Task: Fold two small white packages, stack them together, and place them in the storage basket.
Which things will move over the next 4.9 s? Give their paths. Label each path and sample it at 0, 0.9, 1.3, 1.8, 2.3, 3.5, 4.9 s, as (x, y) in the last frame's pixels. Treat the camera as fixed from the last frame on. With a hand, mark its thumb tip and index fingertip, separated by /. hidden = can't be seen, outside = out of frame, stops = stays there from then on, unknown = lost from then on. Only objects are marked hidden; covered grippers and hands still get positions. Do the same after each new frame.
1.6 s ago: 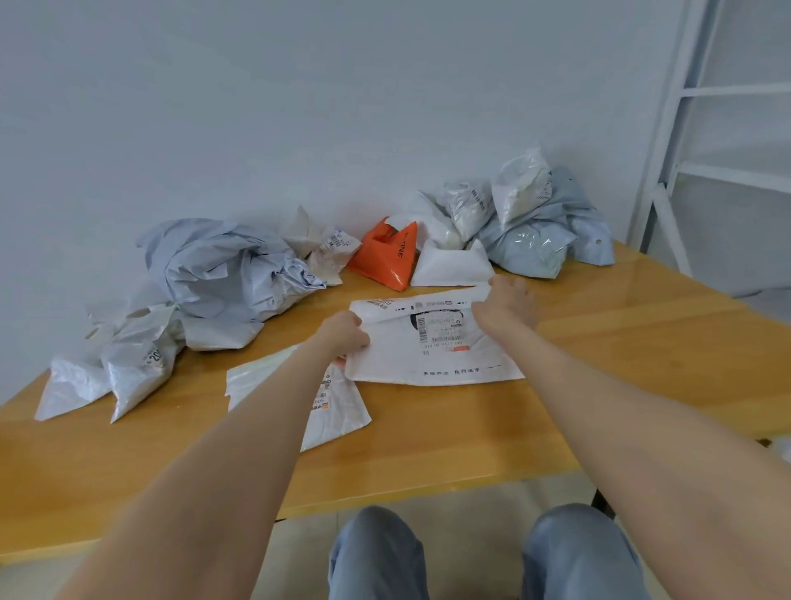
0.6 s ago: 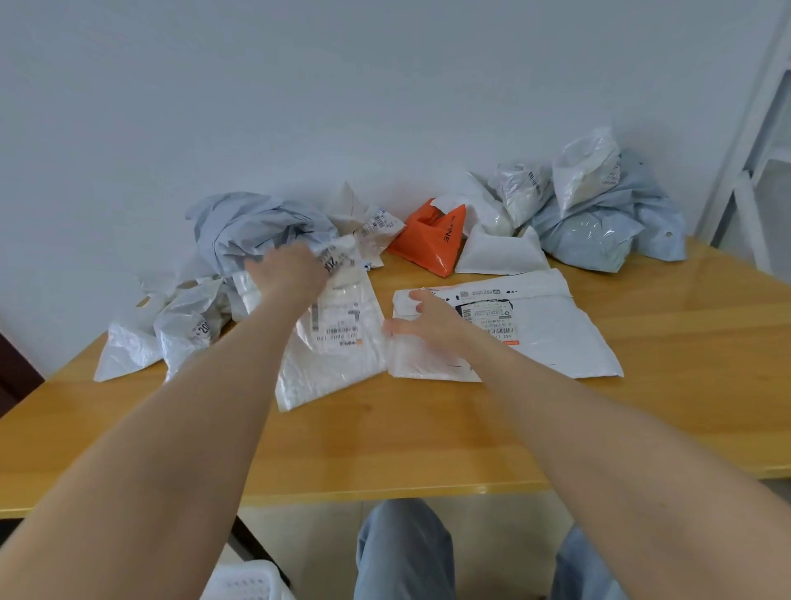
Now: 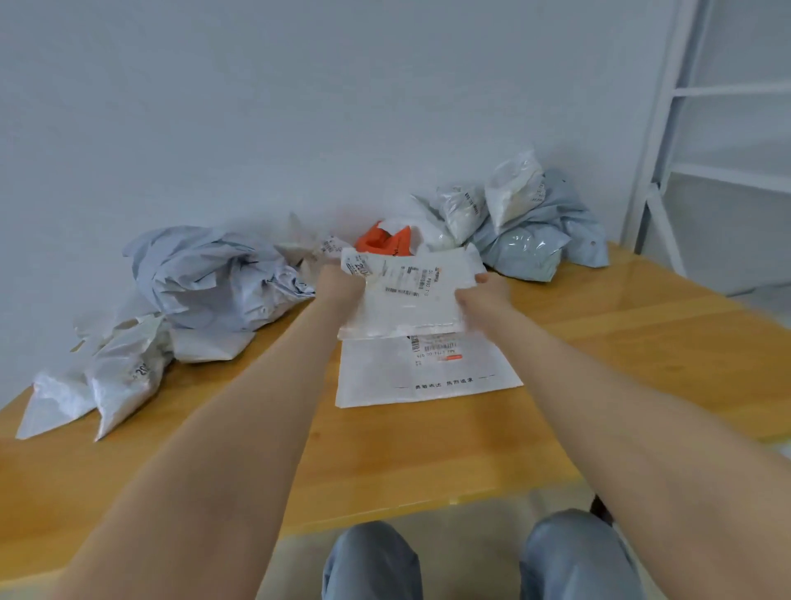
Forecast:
white mailer with black printed text: (426, 361) (419, 387) (393, 411) (312, 437) (162, 593) outside outside
small white padded mailer with labels: (408, 292) (414, 340) (389, 360) (297, 386) (126, 522) outside outside
left hand: (353, 285)/(347, 282) (362, 334)/(318, 329) (331, 351)/(298, 358) (227, 394)/(216, 411) outside outside outside
right hand: (456, 293)/(469, 278) (464, 332)/(485, 320) (430, 340)/(445, 333) (352, 359)/(359, 356) (206, 445)/(211, 439) outside outside

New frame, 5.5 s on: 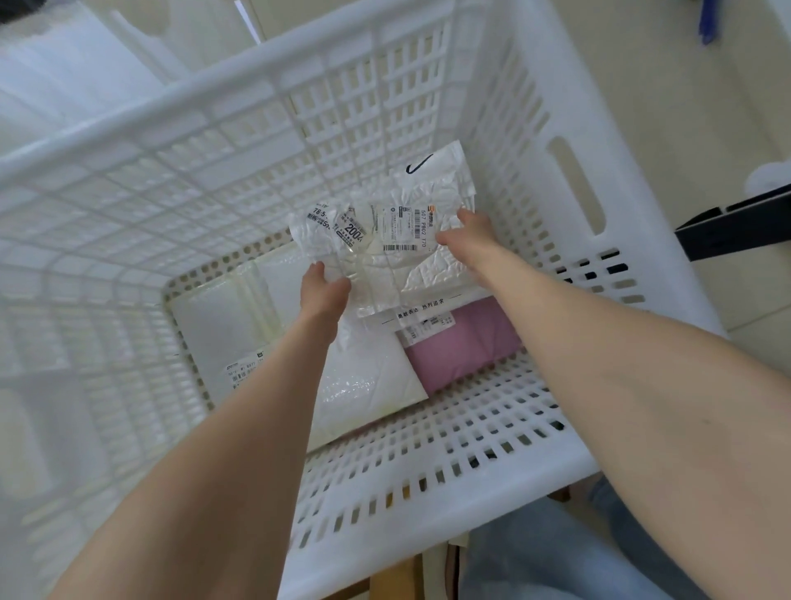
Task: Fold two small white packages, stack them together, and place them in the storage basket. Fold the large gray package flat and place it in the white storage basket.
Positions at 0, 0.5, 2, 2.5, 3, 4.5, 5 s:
left hand: (343, 287)/(316, 264) (365, 301)/(349, 270) unknown
right hand: (438, 233)/(459, 208) (451, 270)/(459, 240) unknown

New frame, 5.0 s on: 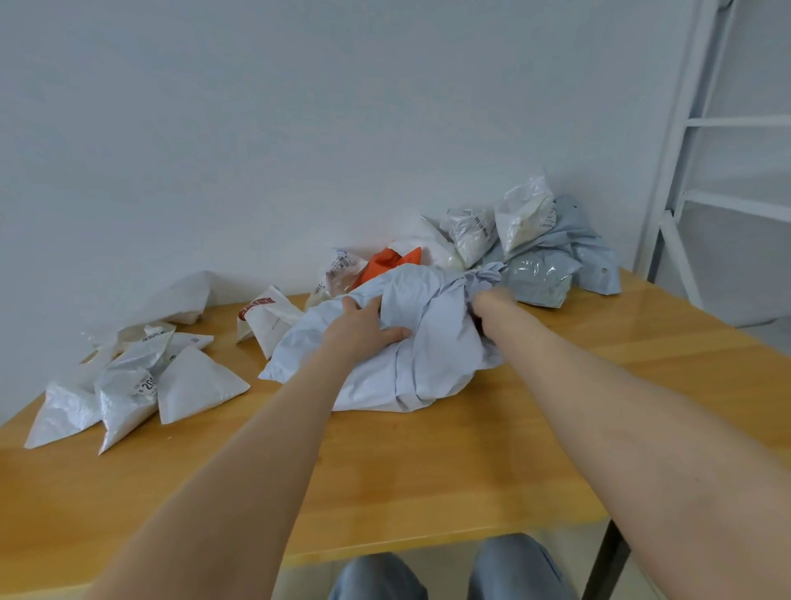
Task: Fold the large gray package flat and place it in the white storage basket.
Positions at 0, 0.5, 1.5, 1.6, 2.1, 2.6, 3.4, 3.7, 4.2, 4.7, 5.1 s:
large gray plastic mailer: (398, 338) (427, 339) (434, 338) (431, 334) (435, 359) (428, 356) (431, 349) (424, 339) (425, 351) stops
left hand: (409, 330)/(379, 298) (435, 317)/(410, 290) (324, 334)/(308, 318) (332, 309)/(326, 282) (420, 340)/(399, 316) (350, 303)/(340, 300) (319, 310)/(330, 278) (333, 291)/(312, 268) (328, 316)/(341, 292) (337, 315)/(329, 308) (337, 340)/(324, 328)

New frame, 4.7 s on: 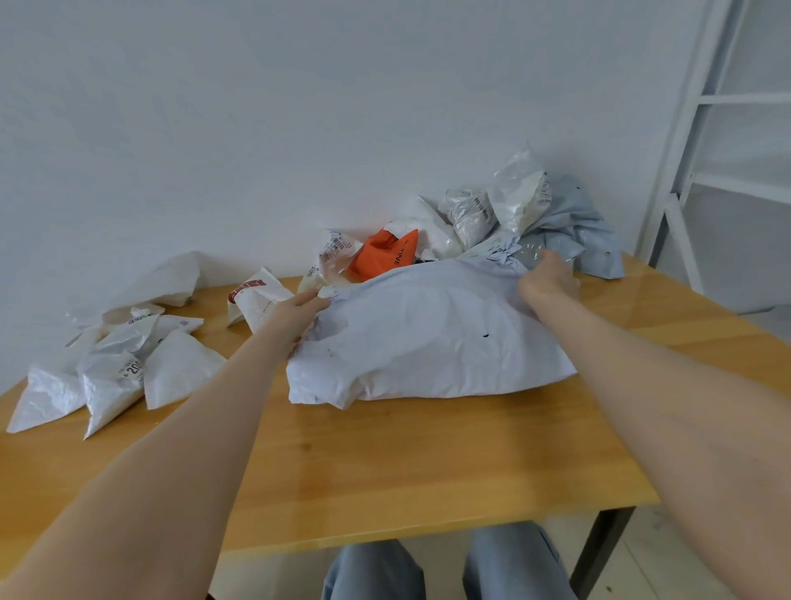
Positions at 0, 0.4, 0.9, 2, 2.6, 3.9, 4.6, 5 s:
large gray plastic mailer: (426, 332) (425, 334) (431, 336) (439, 349) (442, 356) (439, 363) (439, 360) (432, 363)
left hand: (329, 298)/(321, 291) (330, 325)/(317, 312) (317, 327)/(310, 343) (396, 327)/(372, 298) (403, 346)/(380, 315) (393, 359)/(369, 326) (438, 285)/(429, 259) (445, 308)/(438, 292)
right hand: (531, 277)/(546, 256) (517, 296)/(539, 300) (548, 298)/(565, 318) (409, 333)/(430, 289) (414, 355)/(436, 309) (476, 354)/(492, 325) (459, 290)/(473, 261) (448, 305)/(462, 289)

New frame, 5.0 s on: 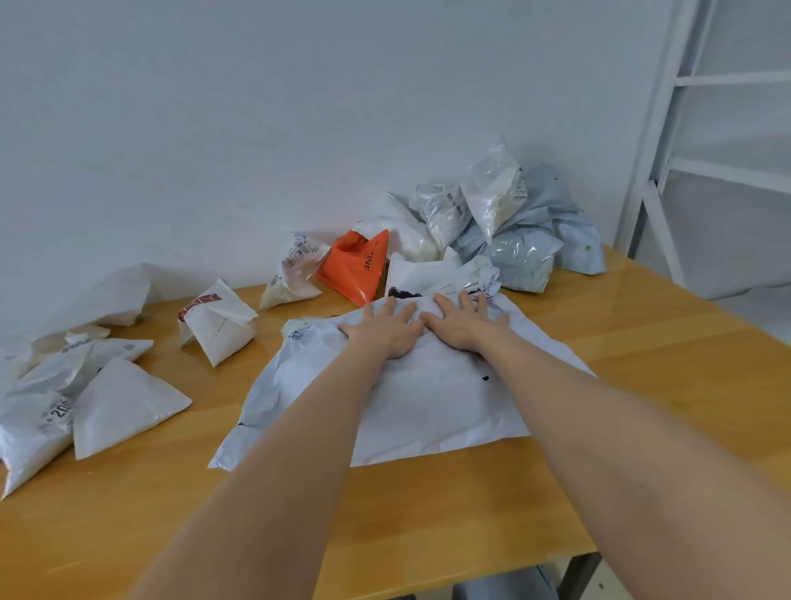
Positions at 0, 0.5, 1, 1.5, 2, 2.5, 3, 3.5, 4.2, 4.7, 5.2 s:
large gray plastic mailer: (408, 377) (416, 382) (417, 381) (410, 382) (432, 377) (435, 376) (432, 380) (417, 383) (425, 383) stops
left hand: (418, 317)/(411, 298) (419, 325)/(412, 311) (422, 327)/(412, 315) (382, 316)/(384, 313) (346, 344)/(334, 333) (348, 348)/(341, 347) (331, 349)/(336, 358) (339, 347)/(332, 321) (361, 381)/(343, 345) (363, 382)/(343, 347) (409, 340)/(395, 307)
right hand: (422, 314)/(437, 294) (420, 321)/(440, 303) (419, 322)/(441, 305) (417, 310)/(430, 290) (354, 340)/(363, 322) (355, 343)/(368, 329) (357, 342)/(366, 328) (356, 346)/(375, 321) (366, 374)/(381, 337) (367, 375)/(382, 337) (457, 334)/(476, 303)

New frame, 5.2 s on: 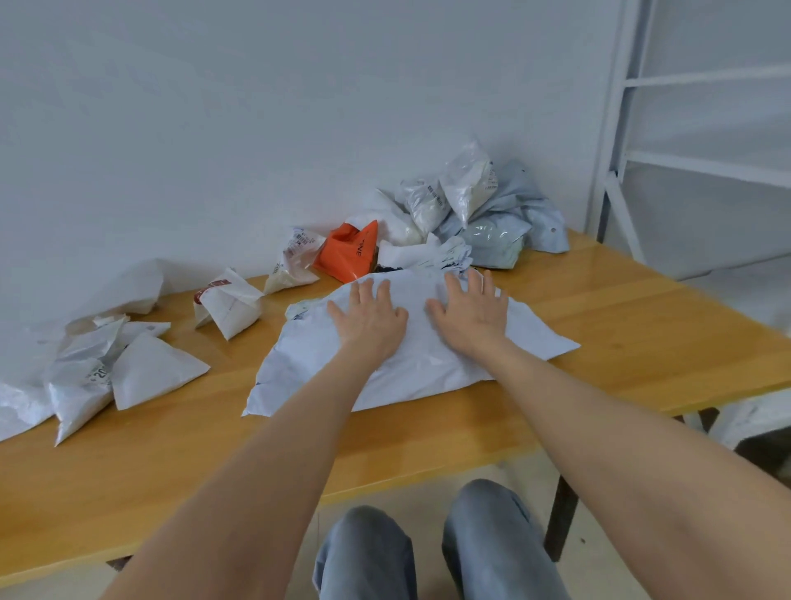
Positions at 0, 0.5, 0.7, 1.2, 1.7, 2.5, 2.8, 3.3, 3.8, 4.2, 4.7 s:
large gray plastic mailer: (408, 339) (389, 345) (385, 345) (386, 344) (400, 340) (407, 344) (406, 344) (407, 340) (400, 342) (391, 346) (358, 247)
left hand: (393, 303)/(381, 279) (443, 325)/(440, 297) (443, 327)/(439, 299) (444, 328)/(439, 306) (370, 304)/(359, 282) (375, 316)/(364, 299) (374, 316)/(364, 299) (358, 306)/(349, 298) (310, 310)/(292, 308) (299, 310)/(287, 326) (231, 237)/(236, 220)
right hand: (434, 297)/(450, 274) (448, 324)/(461, 303) (447, 326)/(462, 304) (446, 323)/(461, 309) (374, 305)/(390, 281) (379, 315)/(394, 295) (379, 315)/(394, 295) (381, 310)/(395, 291) (437, 289)/(450, 271) (450, 309)/(472, 305) (460, 207)/(445, 202)

